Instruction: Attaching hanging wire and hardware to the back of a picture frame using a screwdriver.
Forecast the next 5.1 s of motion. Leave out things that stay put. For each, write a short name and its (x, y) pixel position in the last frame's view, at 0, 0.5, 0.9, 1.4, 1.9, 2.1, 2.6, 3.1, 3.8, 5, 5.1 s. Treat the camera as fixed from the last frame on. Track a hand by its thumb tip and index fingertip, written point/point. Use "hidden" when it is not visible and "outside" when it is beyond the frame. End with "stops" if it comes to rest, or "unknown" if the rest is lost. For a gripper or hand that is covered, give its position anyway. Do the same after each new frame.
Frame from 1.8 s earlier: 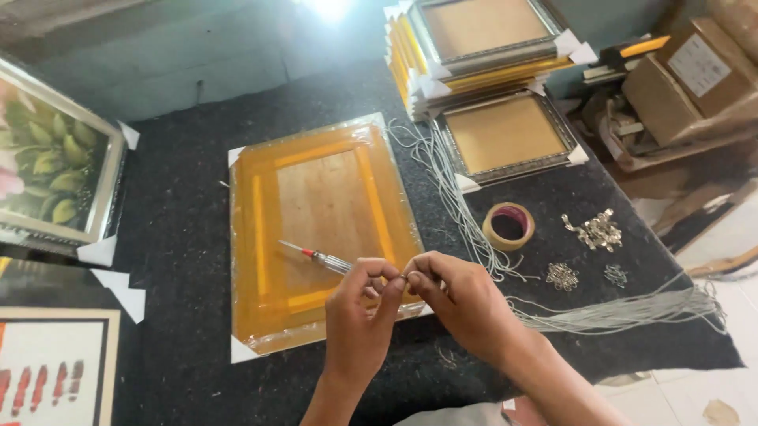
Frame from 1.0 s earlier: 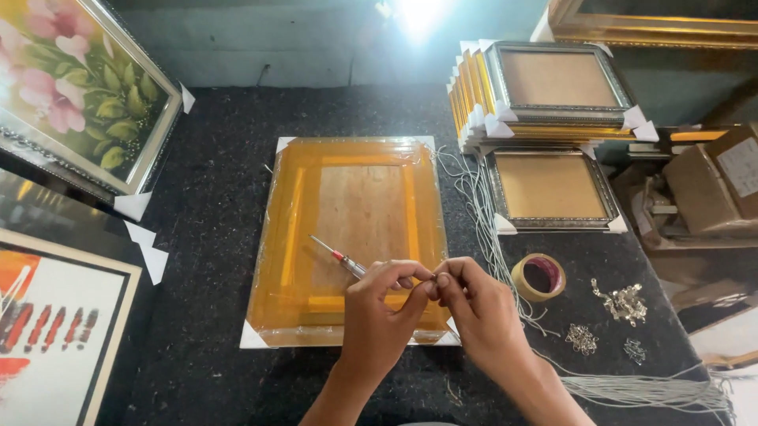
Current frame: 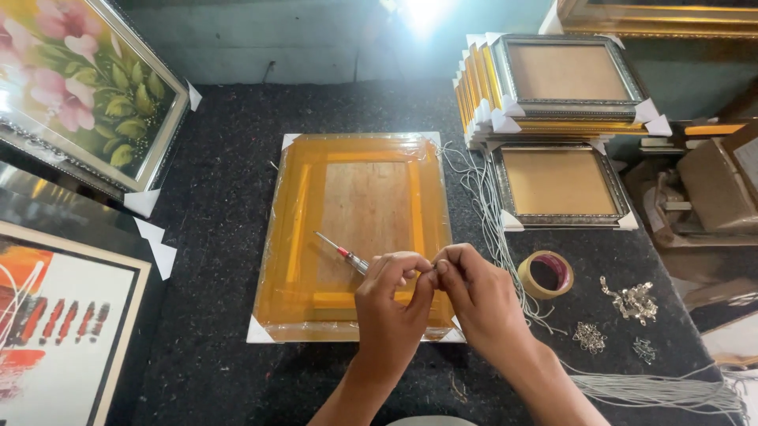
left hand: (435, 269)/(427, 270) (428, 276)/(412, 273) (435, 274)/(415, 266) (436, 266)/(422, 264) (440, 270)/(425, 281) (440, 273)/(428, 282) (450, 281)/(436, 290) (442, 276)/(445, 271) (441, 270)/(438, 261) (426, 274)/(428, 277) (428, 276)/(427, 280)
right hand: (443, 265)/(441, 272) (438, 277)/(443, 279) (445, 274)/(443, 283) (447, 264)/(435, 273) (449, 262)/(441, 278) (445, 264)/(441, 281) (447, 264)/(446, 284) (445, 263)/(438, 282) (451, 262)/(452, 254) (433, 282)/(435, 263) (428, 289)/(432, 263)

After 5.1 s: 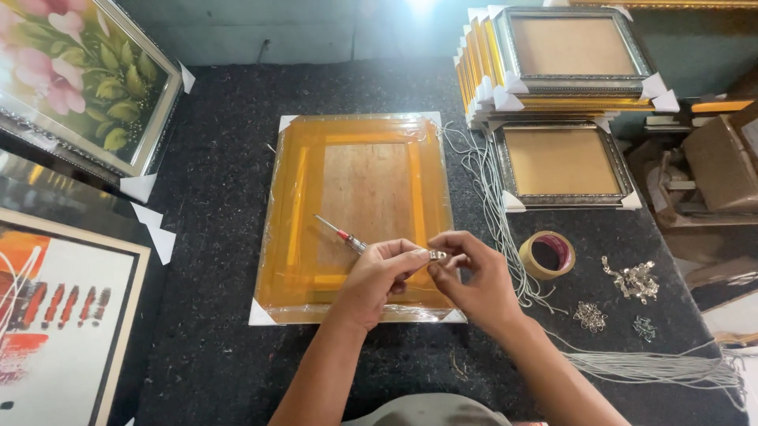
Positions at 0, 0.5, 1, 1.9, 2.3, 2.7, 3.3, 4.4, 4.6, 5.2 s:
small metal hanger plate: (436, 254) (440, 262) (434, 258) (436, 249) (438, 252) (445, 253) (448, 257) (454, 243) (452, 238) (453, 245)
left hand: (429, 258)/(427, 261) (432, 266)/(429, 268) (431, 260)/(431, 259) (430, 246)/(435, 253) (436, 249)/(440, 250) (438, 253)/(437, 260) (443, 258)/(442, 261) (445, 250)/(454, 243) (446, 253)/(452, 247) (441, 243)/(450, 241)
right hand: (428, 270)/(432, 245) (431, 267)/(434, 259) (440, 264)/(442, 253) (449, 254)/(438, 241) (449, 254)/(439, 246) (436, 262)/(441, 247) (445, 262)/(451, 254) (459, 244)/(460, 241) (457, 244)/(456, 241) (464, 243)/(451, 235)

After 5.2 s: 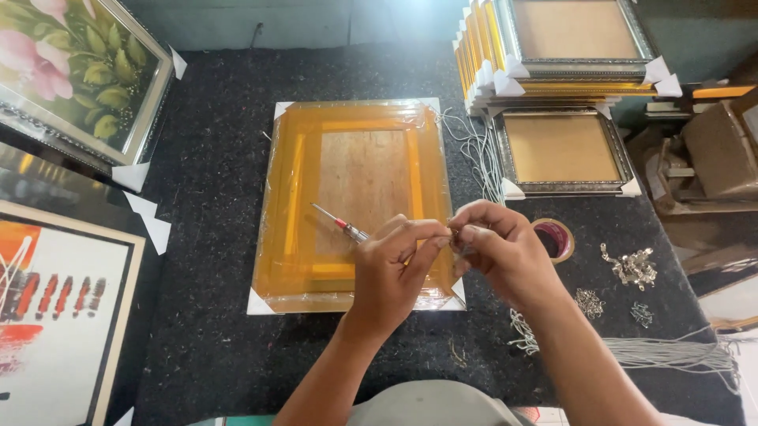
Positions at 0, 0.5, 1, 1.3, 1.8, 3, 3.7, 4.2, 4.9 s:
small metal hanger plate: (454, 234) (450, 235) (450, 233) (451, 232) (445, 230) (443, 235) (527, 274) (598, 289) (678, 276)
small metal hanger ring: hidden hidden (456, 234) (458, 234) (452, 231) (473, 237) (604, 299) hidden hidden
left hand: (442, 232)/(451, 231) (442, 233)/(452, 230) (441, 227)/(447, 230) (437, 225)/(441, 228) (438, 230)/(440, 239) (438, 235)/(439, 237) (519, 272)/(521, 282) (590, 283)/(591, 293) (598, 267)/(602, 306)
right hand: (465, 232)/(451, 224) (459, 235)/(453, 227) (465, 230)/(449, 222) (470, 235)/(452, 222) (442, 243)/(450, 224) (470, 249)/(479, 233) (611, 306)/(605, 297) (640, 305)/(625, 295) (683, 280)/(676, 273)

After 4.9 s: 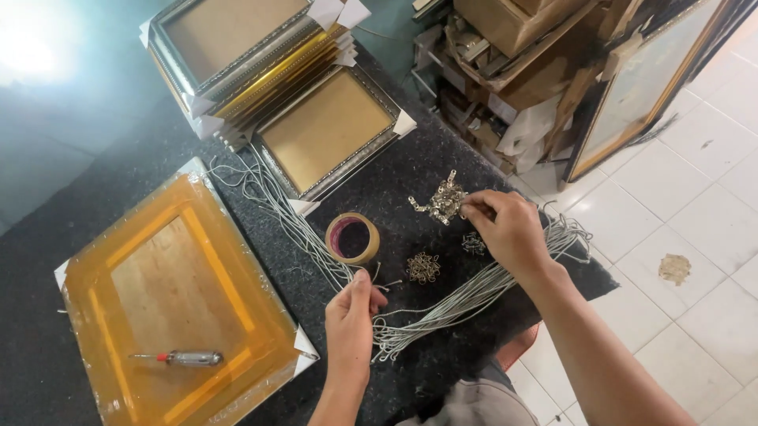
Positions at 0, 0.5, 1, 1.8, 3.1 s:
large yellow picture frame with wooden backing: (173, 303) (173, 303) (173, 303) (173, 303) (175, 321)
left hand: (360, 272)/(385, 308) (330, 315)/(336, 308) (197, 381)/(248, 339) outside outside
right hand: (464, 210)/(461, 204) (478, 189)/(471, 184) (373, 257)/(366, 253) (154, 390)/(176, 373) (212, 354)/(251, 316)

